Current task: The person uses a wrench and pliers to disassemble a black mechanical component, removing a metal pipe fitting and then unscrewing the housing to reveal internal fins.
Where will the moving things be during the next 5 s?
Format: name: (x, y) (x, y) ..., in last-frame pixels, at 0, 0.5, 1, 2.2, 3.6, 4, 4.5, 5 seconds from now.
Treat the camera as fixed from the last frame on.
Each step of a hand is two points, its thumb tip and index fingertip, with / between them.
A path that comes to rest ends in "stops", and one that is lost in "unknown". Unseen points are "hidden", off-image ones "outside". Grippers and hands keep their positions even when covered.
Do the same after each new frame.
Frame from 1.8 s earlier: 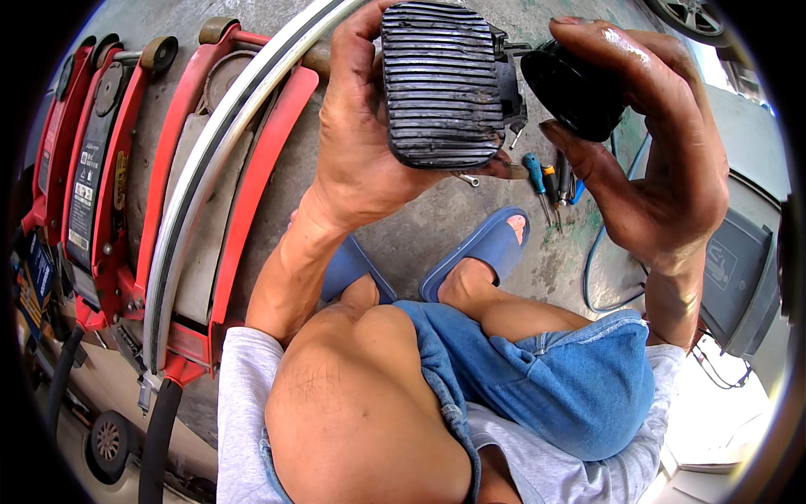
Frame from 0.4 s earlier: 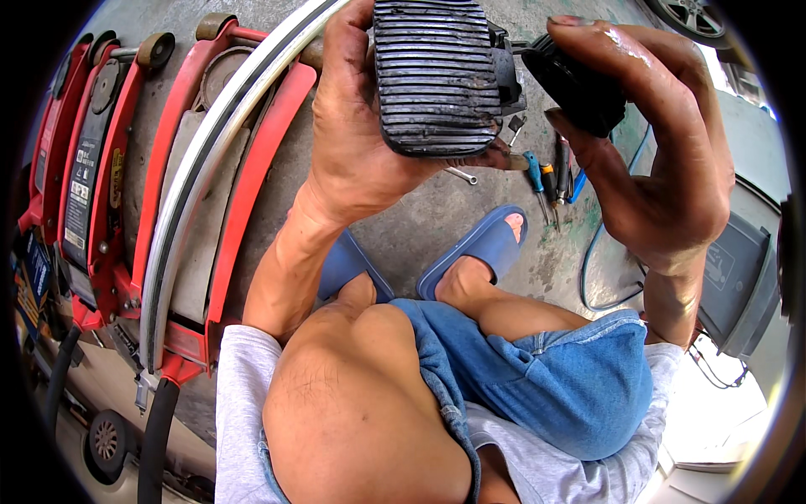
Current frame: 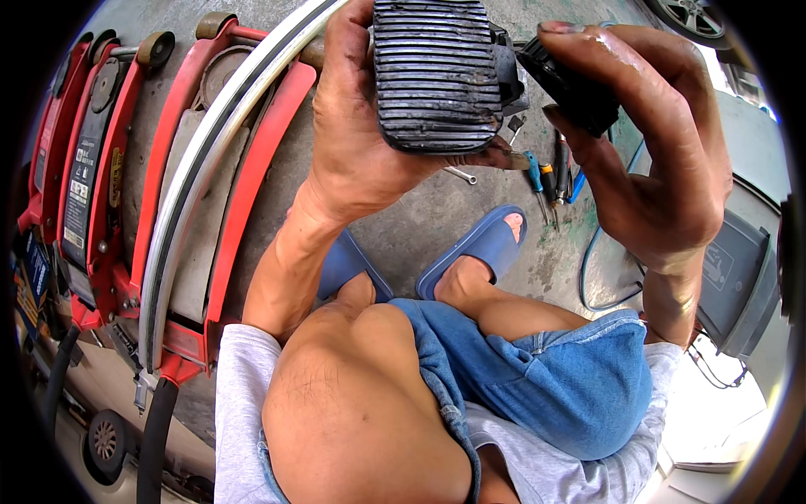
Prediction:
black ribbed pedal valve assembly: (438, 73) (443, 71) (453, 60) (449, 58) (451, 62) (454, 70) (453, 74) (448, 82)
round black housing cap: (569, 86) (574, 84) (586, 80) (587, 76) (581, 61) (599, 57) (570, 68) (550, 73)
left hand: (461, 156)/(395, 14) (463, 150)/(389, 15) (477, 84)/outside (495, 139)/outside (515, 168)/outside (514, 152)/outside (517, 145)/outside (417, 46)/outside
right hand: (578, 110)/(574, 27) (582, 106)/(577, 30) (584, 100)/(588, 22) (582, 98)/(587, 13) (569, 97)/outside (567, 97)/(565, 2) (560, 102)/(575, 1) (531, 91)/(566, 3)

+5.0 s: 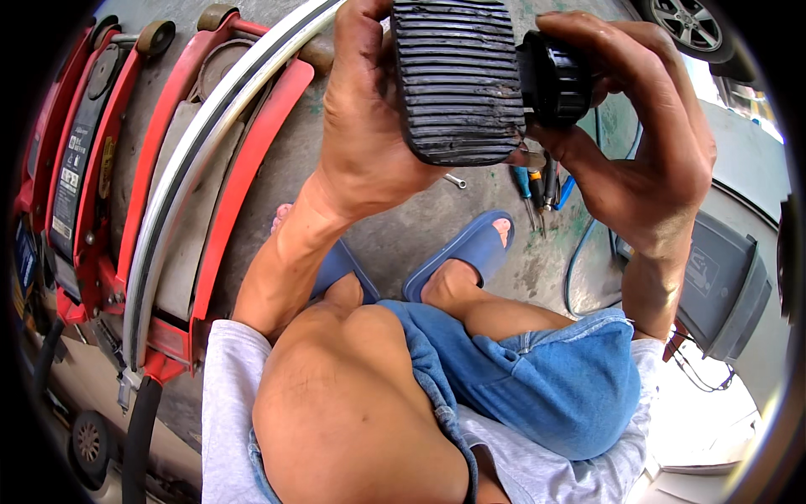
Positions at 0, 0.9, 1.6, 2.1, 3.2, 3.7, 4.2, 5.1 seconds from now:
black ribbed pedal valve assembly: (458, 82) (448, 83) (420, 114) (418, 113) (456, 130) (463, 122) (471, 121) (497, 109)
round black housing cap: (557, 79) (550, 83) (573, 131) (574, 130) (539, 146) (559, 141) (574, 145) (631, 157)
left hand: (434, 44)/outside (385, 38)/outside (495, 207)/(412, 17) (491, 203)/(418, 24) (498, 213)/(461, 43) (489, 204)/(454, 39) (502, 202)/(466, 33) (510, 170)/(493, 14)
right hand: (536, 96)/(577, 16) (529, 137)/(544, 20) (585, 189)/(551, 74) (528, 178)/(602, 84) (510, 191)/(545, 101) (521, 203)/(569, 90) (530, 212)/(597, 92) (549, 200)/(651, 83)

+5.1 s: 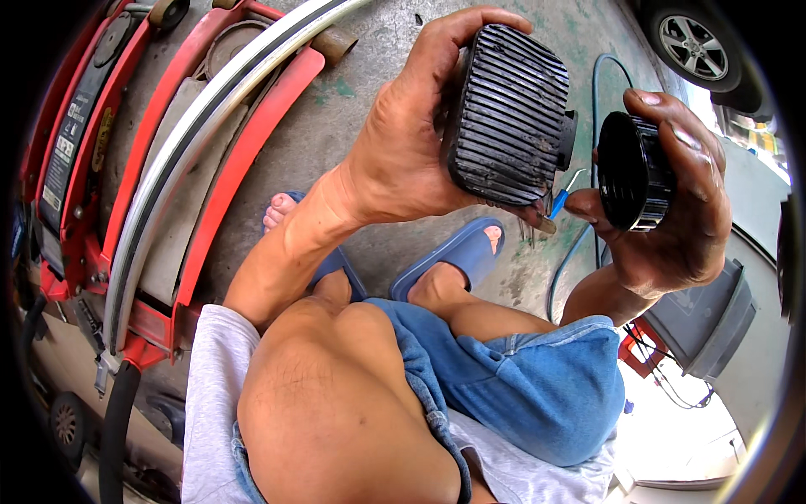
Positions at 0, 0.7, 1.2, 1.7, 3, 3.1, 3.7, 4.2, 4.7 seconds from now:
black ribbed pedal valve assembly: (509, 116) (507, 110) (497, 101) stops
round black housing cap: (633, 171) (639, 166) (636, 179) (637, 184) (625, 161) (624, 161) (620, 152) stops
left hand: (516, 176)/(513, 24) (526, 203)/(516, 26) (513, 195)/(496, 15) (512, 200)/(495, 1) (510, 191)/outside (508, 191)/outside (508, 189)/outside (503, 189)/outside (504, 188)/outside
right hand: (551, 207)/(660, 105) (579, 203)/(672, 129) (578, 220)/(678, 140) (575, 241)/(670, 137) (563, 220)/(651, 101) (563, 219)/(651, 103) (557, 204)/(644, 87) stops

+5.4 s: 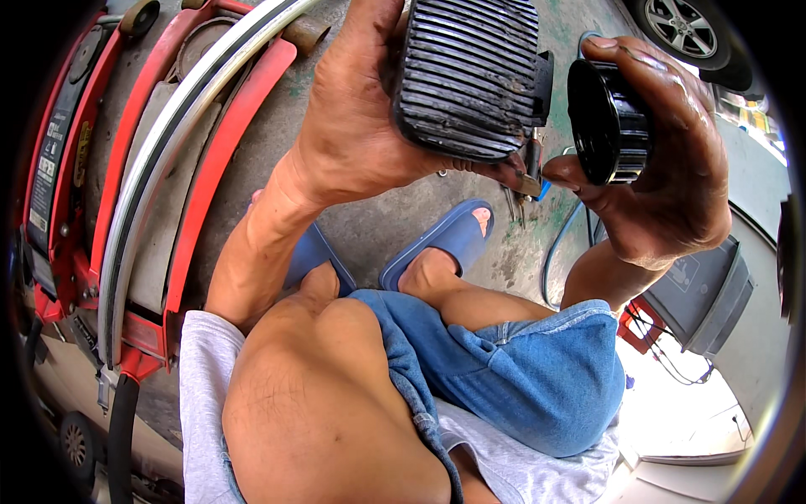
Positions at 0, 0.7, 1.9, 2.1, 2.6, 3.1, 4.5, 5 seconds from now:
black ribbed pedal valve assembly: (469, 72) (461, 72) (447, 69) (458, 71) (456, 71) (461, 71) (457, 63) (450, 64)
round black housing cap: (608, 121) (599, 117) (579, 102) (587, 106) (585, 103) (588, 102) (585, 94) (580, 93)
left hand: (486, 162)/outside (489, 167)/outside (480, 172)/outside (497, 196)/outside (488, 209)/outside (498, 197)/outside (485, 166)/outside (497, 194)/outside
right hand: (550, 179)/(637, 53) (547, 175)/(632, 55) (510, 143)/(587, 47) (525, 151)/(592, 57) (508, 152)/(582, 50) (530, 152)/(595, 52) (505, 144)/(582, 35) (508, 145)/(583, 42)

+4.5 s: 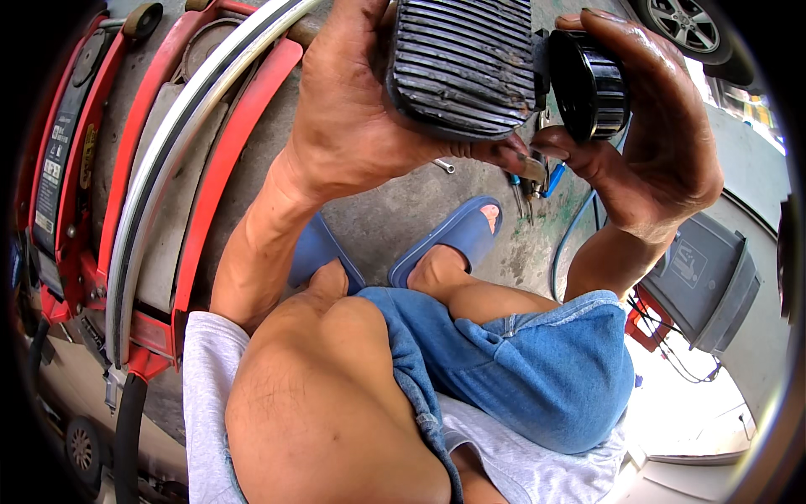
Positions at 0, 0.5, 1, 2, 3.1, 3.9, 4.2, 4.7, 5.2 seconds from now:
black ribbed pedal valve assembly: (462, 58) (456, 59) (452, 59) (452, 59) (453, 54) (453, 55) (447, 55) (455, 53) (441, 55)
round black housing cap: (588, 86) (584, 86) (580, 85) (578, 83) (576, 79) (578, 79) (570, 76) (579, 77) (561, 74)
left hand: (493, 159)/outside (505, 186)/outside (455, 143)/outside (452, 134)/outside (498, 181)/outside (490, 163)/outside (449, 135)/(419, 0) (490, 164)/outside (482, 162)/outside
right hand: (512, 137)/(584, 28) (515, 138)/(585, 35) (498, 131)/(582, 23) (518, 127)/(580, 32) (503, 120)/(580, 16) (508, 122)/(582, 14) (509, 123)/(577, 18) (504, 125)/(584, 16) (499, 117)/(569, 14)

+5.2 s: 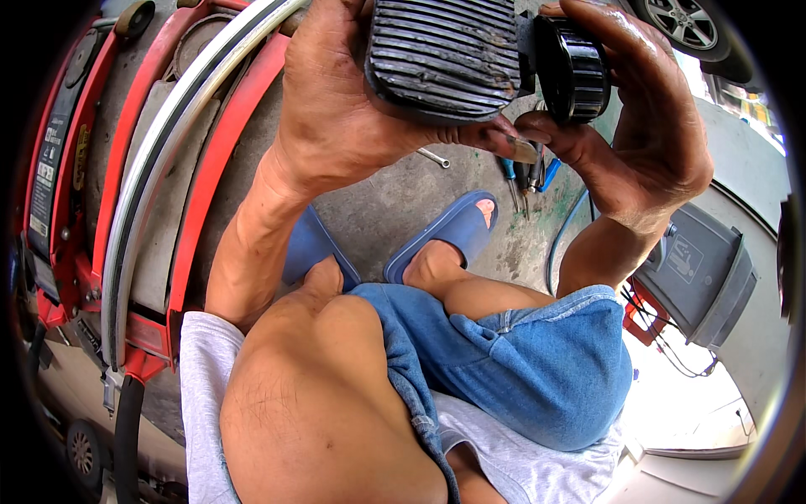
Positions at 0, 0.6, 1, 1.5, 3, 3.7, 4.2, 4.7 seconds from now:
black ribbed pedal valve assembly: (445, 47) (458, 44) (445, 42) (422, 47) (374, 129) (370, 145) (375, 153) (381, 161)
round black housing cap: (572, 69) (587, 71) (575, 66) (607, 68) (488, 154) stops
left hand: (485, 157)/outside (512, 163)/outside (492, 163)/outside (475, 153)/outside (420, 213)/(381, 68) (425, 212)/(373, 69) (427, 223)/(373, 68) (428, 234)/(379, 74)
right hand: (503, 111)/(578, 8) (506, 111)/(590, 7) (504, 104)/(579, 3) (582, 131)/(616, 19) (467, 171)/(482, 135) (425, 183)/(429, 143) (420, 184)/(422, 143) (414, 187)/(412, 148)

